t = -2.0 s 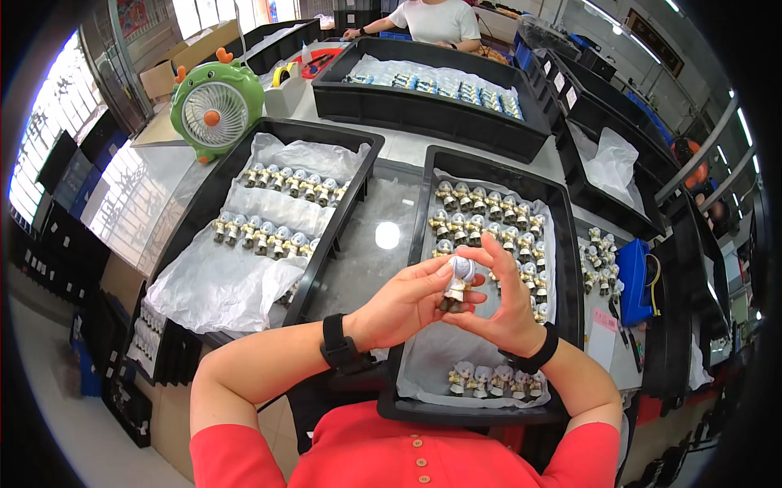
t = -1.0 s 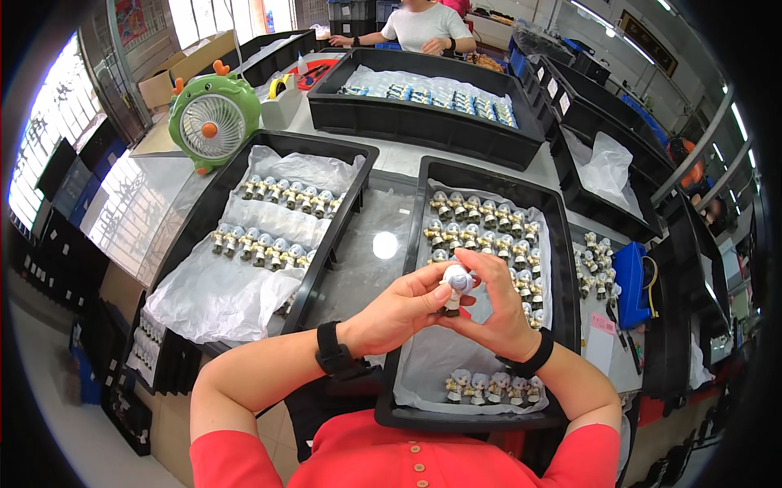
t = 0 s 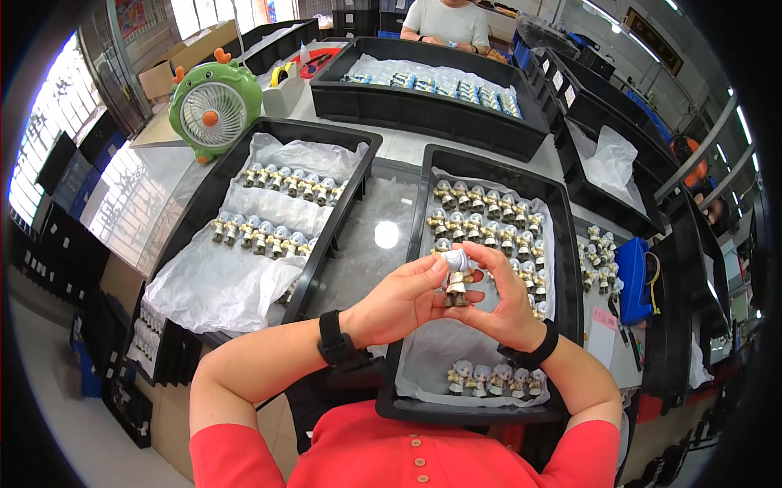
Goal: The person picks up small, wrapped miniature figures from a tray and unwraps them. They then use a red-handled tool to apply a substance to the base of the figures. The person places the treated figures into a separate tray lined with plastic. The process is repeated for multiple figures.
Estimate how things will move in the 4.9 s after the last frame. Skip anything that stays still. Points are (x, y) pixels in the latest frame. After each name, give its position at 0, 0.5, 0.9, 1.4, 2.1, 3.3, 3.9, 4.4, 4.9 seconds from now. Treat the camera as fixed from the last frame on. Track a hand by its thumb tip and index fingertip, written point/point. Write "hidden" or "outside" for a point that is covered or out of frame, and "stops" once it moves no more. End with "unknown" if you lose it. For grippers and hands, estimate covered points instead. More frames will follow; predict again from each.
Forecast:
white and gold miniature figure: (456, 277) (454, 278) (359, 364) (237, 367) hidden (245, 274) stops
white plastic liner sheet: (217, 287) (217, 287) (217, 287) (217, 287) (265, 236) (285, 216) (285, 219) (273, 213) (260, 213)
left hand: (443, 257)/(473, 258) (457, 257)/(471, 259) (388, 382)/(409, 330) (272, 380)/(281, 356) (258, 280)/(250, 260) (261, 259)/(253, 245) (262, 204)/(248, 175) (288, 178)/(280, 156) (354, 168)/(357, 150)
right hand: (451, 309)/(466, 245) (464, 303)/(474, 244) (454, 305)/(448, 283) (288, 321)/(296, 312) (306, 225)/(310, 203) (369, 260)/(370, 216) (447, 289)/(449, 238) (479, 278)/(472, 248) (466, 277)/(464, 248)

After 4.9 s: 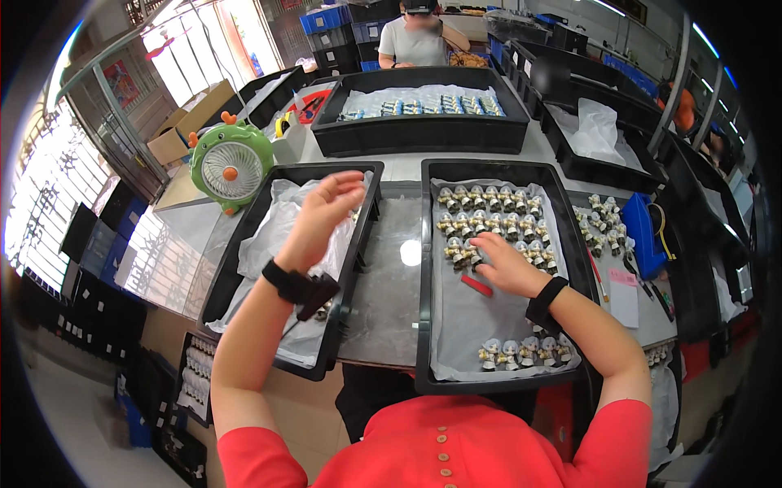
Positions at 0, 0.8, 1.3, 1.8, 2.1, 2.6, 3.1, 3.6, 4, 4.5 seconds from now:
white and gold miniature figure: (470, 255) (475, 253) (458, 252) (453, 256) (453, 256) (454, 255) (454, 255) (450, 265) stops
left hand: (361, 192)/(361, 177) (467, 267)/(473, 262) (460, 270)/(452, 234) (453, 260)/(454, 235) (444, 254)/(461, 236) (445, 251)/(462, 233) (444, 252)/(462, 236) (463, 275)/(463, 238) (449, 273)/(465, 236) (445, 270)/(470, 241)
right hand: (480, 268)/(473, 242) (475, 274)/(473, 241) (465, 282)/(458, 221) (461, 289)/(458, 224) (461, 290)/(460, 220) (460, 287)/(462, 220) (461, 285)/(465, 223) (468, 286)/(453, 253) (458, 301)/(466, 226) (461, 305)/(465, 230)

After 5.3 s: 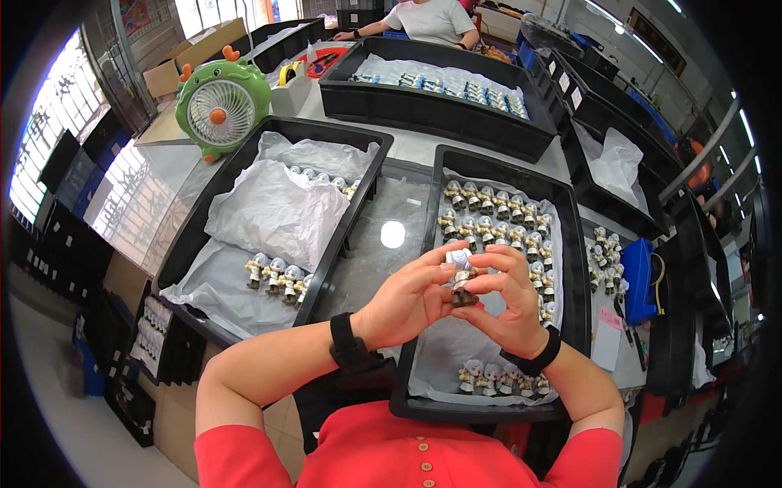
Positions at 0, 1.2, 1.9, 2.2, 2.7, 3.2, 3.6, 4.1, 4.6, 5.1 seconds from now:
white and gold miniature figure: (461, 277) (454, 271) (264, 318) hidden hidden hidden hidden hidden hidden hidden
white plastic liner sheet: (274, 213) (274, 213) (274, 213) (252, 266) (276, 230) (277, 230) (274, 225) (245, 253) (277, 207) (289, 215)
left hand: (448, 267)/(469, 244) (451, 259)/(464, 240) (275, 333)/(274, 309) (243, 283)/(249, 268) (272, 248)/(276, 237) (269, 246)/(272, 237) (269, 243)/(272, 236) (236, 247)/(243, 241) (307, 215)/(290, 173) (288, 216)/(272, 180)
right hand: (460, 312)/(470, 287) (460, 305)/(474, 286) (478, 288)/(482, 283) (485, 288)/(487, 285) (499, 282)/(498, 279) (494, 277)/(492, 274) (491, 278)/(489, 275) (479, 267)/(479, 260) (473, 276)/(471, 266) (465, 278)/(464, 266)

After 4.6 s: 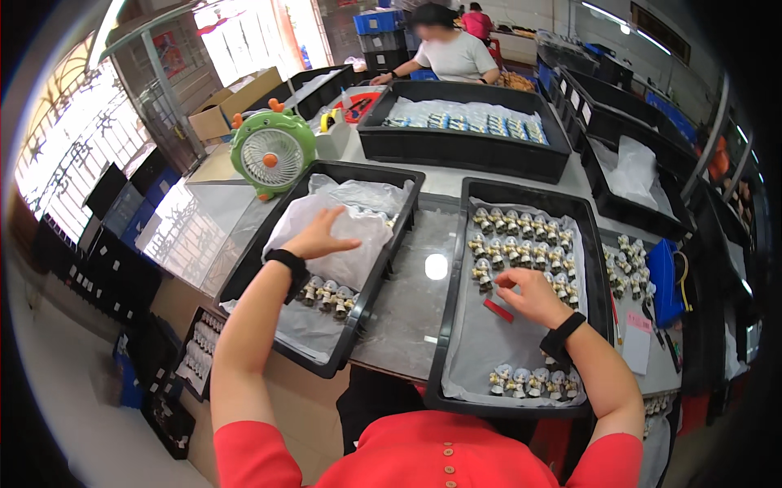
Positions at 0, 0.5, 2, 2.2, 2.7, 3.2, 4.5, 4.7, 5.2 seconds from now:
white and gold miniature figure: (483, 274) (483, 274) (509, 268) (515, 259) (504, 259) (484, 263) (488, 277) (486, 278) (487, 284)
white plastic liner sheet: (330, 238) (339, 247) (320, 255) stops
left hand: (356, 244)/(340, 210) (339, 247)/(323, 217) (495, 253)/(503, 262) (500, 249)/(509, 260) (495, 255)/(508, 267) (468, 251)/(489, 251) (472, 270)/(484, 257) (473, 271)/(483, 258) (477, 272)/(489, 267)
right hand: (502, 291)/(501, 283) (495, 293)/(494, 283) (490, 290)/(517, 243) (490, 284)/(517, 240) (487, 286)/(515, 241) (474, 295)/(495, 230) (487, 308)/(497, 242) (486, 309)/(495, 244) (484, 313)/(495, 252)

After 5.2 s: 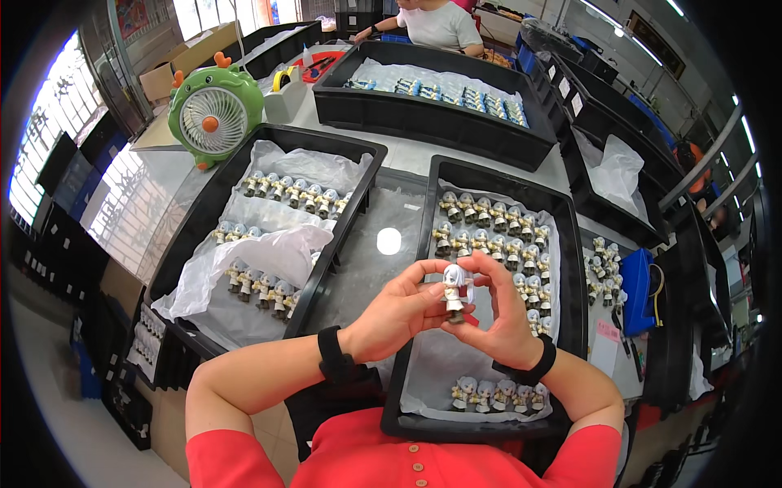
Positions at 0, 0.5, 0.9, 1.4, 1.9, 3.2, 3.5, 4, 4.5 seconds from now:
white and gold miniature figure: (455, 293) (445, 310) (451, 305) (450, 301) (445, 295) (429, 301) (419, 295) (431, 288) (422, 270)
slim dark pen-like tool: hidden hidden hidden hidden hidden hidden hidden (588, 306) (501, 292)
left hand: (445, 282)/(458, 271) (442, 307)/(459, 263) (441, 279)/(472, 273) (436, 274)/(469, 279) (430, 267)/(464, 267) (422, 272)/(446, 277) (415, 266)/(438, 271) (422, 279)/(436, 268) (419, 265)/(426, 267)
right hand: (450, 327)/(470, 259) (440, 339)/(466, 266) (442, 338)/(467, 260) (443, 336)/(456, 269) (446, 325)/(460, 274) (592, 279)/(589, 270) (568, 325)/(567, 316) (585, 314)/(590, 305) (505, 289)/(482, 262)

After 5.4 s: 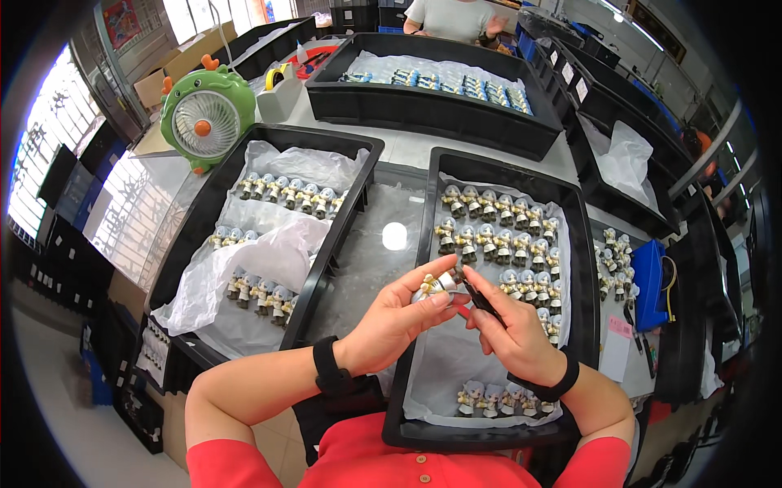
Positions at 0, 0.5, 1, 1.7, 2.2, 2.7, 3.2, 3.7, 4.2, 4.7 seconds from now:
slim dark pen-like tool: (481, 301) (482, 302) (485, 305) (487, 304) (486, 320) (484, 310) stops
left hand: (445, 296)/(452, 259) (449, 300)/(453, 260) (453, 304)/(456, 263) (452, 303)/(460, 263) (452, 302)/(451, 294) (447, 302)/(455, 265) stops
right hand: (480, 316)/(468, 270) (483, 319)/(468, 272) (487, 318)/(468, 274) (489, 321)/(471, 275) (483, 332)/(471, 275) (484, 323)/(468, 278) stops

